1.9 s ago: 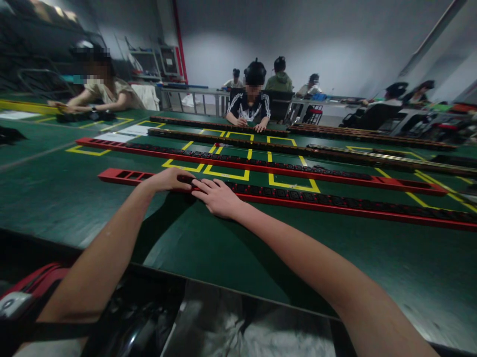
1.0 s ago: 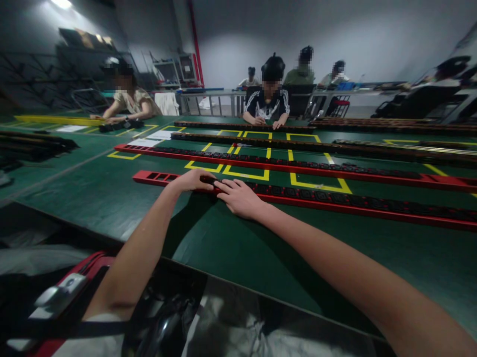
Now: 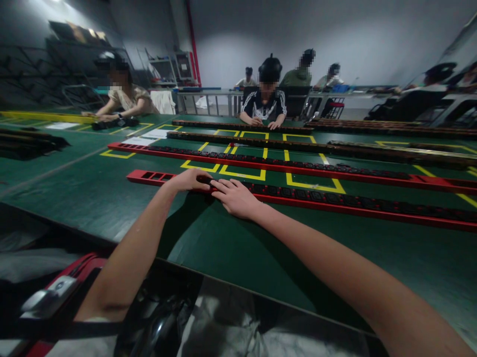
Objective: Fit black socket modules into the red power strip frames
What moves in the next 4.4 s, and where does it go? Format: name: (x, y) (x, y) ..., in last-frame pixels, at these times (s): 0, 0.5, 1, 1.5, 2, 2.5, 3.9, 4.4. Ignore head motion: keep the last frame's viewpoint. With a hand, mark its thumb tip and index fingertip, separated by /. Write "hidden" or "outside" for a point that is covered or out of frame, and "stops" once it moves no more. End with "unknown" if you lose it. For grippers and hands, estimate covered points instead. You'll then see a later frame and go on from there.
left hand: (211, 188)/(213, 181) (212, 189)/(214, 182) (217, 190)/(221, 182) (217, 187)/(224, 182) (211, 187)/(214, 181) (212, 189)/(214, 182) (218, 189)/(223, 182) (220, 190)/(225, 183)

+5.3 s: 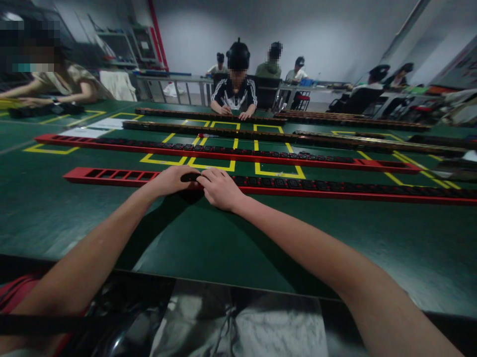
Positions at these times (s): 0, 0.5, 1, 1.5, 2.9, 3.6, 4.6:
left hand: (195, 184)/(201, 176) (195, 183)/(201, 176) (201, 184)/(207, 177) (200, 183)/(208, 177) (207, 183)/(211, 175) (222, 187)/(230, 181) (227, 187)/(230, 181)
right hand: (205, 188)/(198, 183) (205, 189)/(196, 184) (206, 187)/(200, 180) (207, 183)/(205, 173) (219, 199)/(208, 186) (225, 199)/(216, 187) (230, 192)/(222, 184)

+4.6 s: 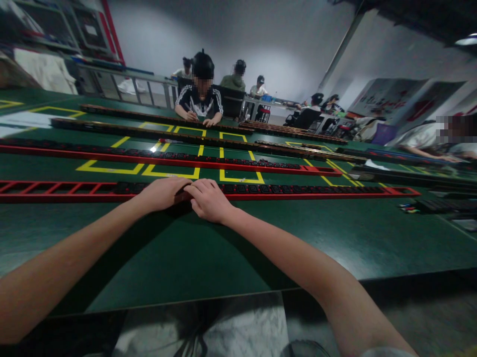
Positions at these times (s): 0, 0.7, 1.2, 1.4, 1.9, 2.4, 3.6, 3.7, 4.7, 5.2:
left hand: (190, 193)/(193, 187) (190, 193)/(192, 187) (189, 193)/(193, 185) (191, 192)/(192, 183) (198, 193)/(199, 186) (208, 191)/(208, 188) (204, 190)/(205, 189) (205, 189)/(205, 188) (204, 192)/(207, 188) (205, 192)/(208, 186)
right hand: (192, 199)/(183, 191) (192, 199)/(184, 192) (196, 202)/(186, 193) (212, 210)/(198, 198) (212, 209)/(202, 199) (215, 206)/(208, 202) stops

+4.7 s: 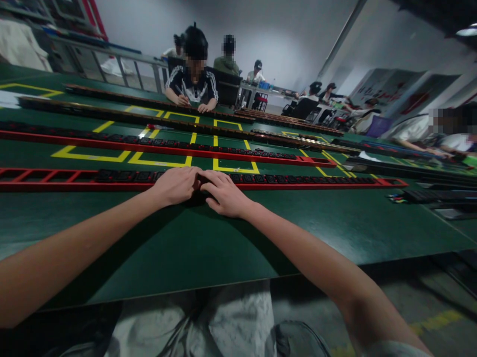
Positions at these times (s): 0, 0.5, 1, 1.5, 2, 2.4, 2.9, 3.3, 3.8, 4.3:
left hand: (197, 181)/(200, 177) (198, 181)/(201, 176) (200, 179)/(200, 174) (206, 182)/(205, 172) (208, 182)/(206, 178) (200, 183)/(197, 181) (194, 184)/(192, 181) (190, 185)/(193, 181) (192, 187)/(191, 181) (195, 187)/(197, 179)
right hand: (208, 199)/(201, 192) (208, 198)/(200, 190) (214, 188)/(208, 180) (220, 187)/(220, 173) (216, 191)/(217, 176) (213, 191)/(210, 178) (210, 196)/(200, 183) (205, 204)/(191, 186) stops

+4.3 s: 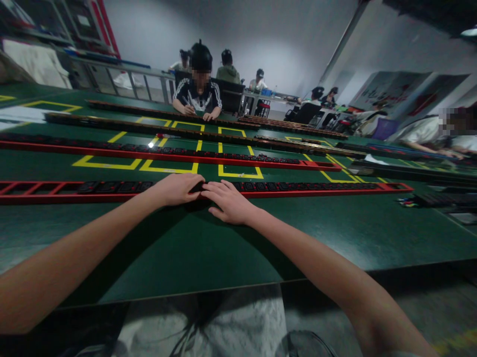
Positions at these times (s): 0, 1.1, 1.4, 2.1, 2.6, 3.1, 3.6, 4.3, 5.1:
red power strip frame: (220, 190) (220, 188) (216, 173) (202, 173) (202, 173) (202, 173) (202, 172) (202, 166) (205, 158)
red power strip frame: (194, 159) (194, 159) (194, 159) (200, 157) (191, 139) (193, 226) (199, 227) stops
left hand: (201, 194)/(202, 186) (200, 193)/(194, 183) (174, 172)/(171, 167) (156, 161)/(157, 155) (129, 148)/(115, 131) (106, 239)/(105, 204) (126, 181)/(129, 156) unknown
right hand: (210, 210)/(199, 196) (236, 191)/(233, 173) (256, 176)/(257, 169) (247, 168)/(245, 160) (272, 157)/(272, 143) (274, 233)/(269, 210) (255, 185)/(255, 176) (245, 163)/(245, 166) (237, 169)/(242, 159)

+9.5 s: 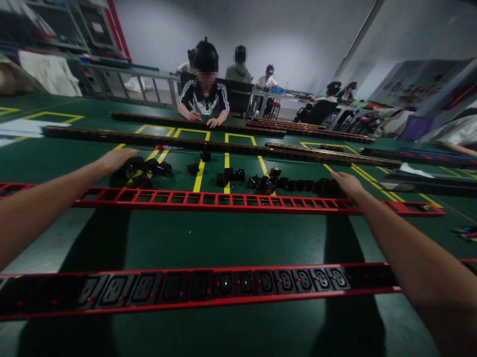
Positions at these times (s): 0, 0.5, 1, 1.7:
red power strip frame: (209, 287) (209, 287) (210, 285) (182, 241)
left hand: (137, 152)/(139, 153) (202, 145)/(209, 146) (132, 288)/(153, 243) (105, 241)/(104, 224)
right hand: (324, 171)/(324, 178) (257, 160)/(252, 158) (291, 290)/(276, 247) (251, 250)/(246, 224)

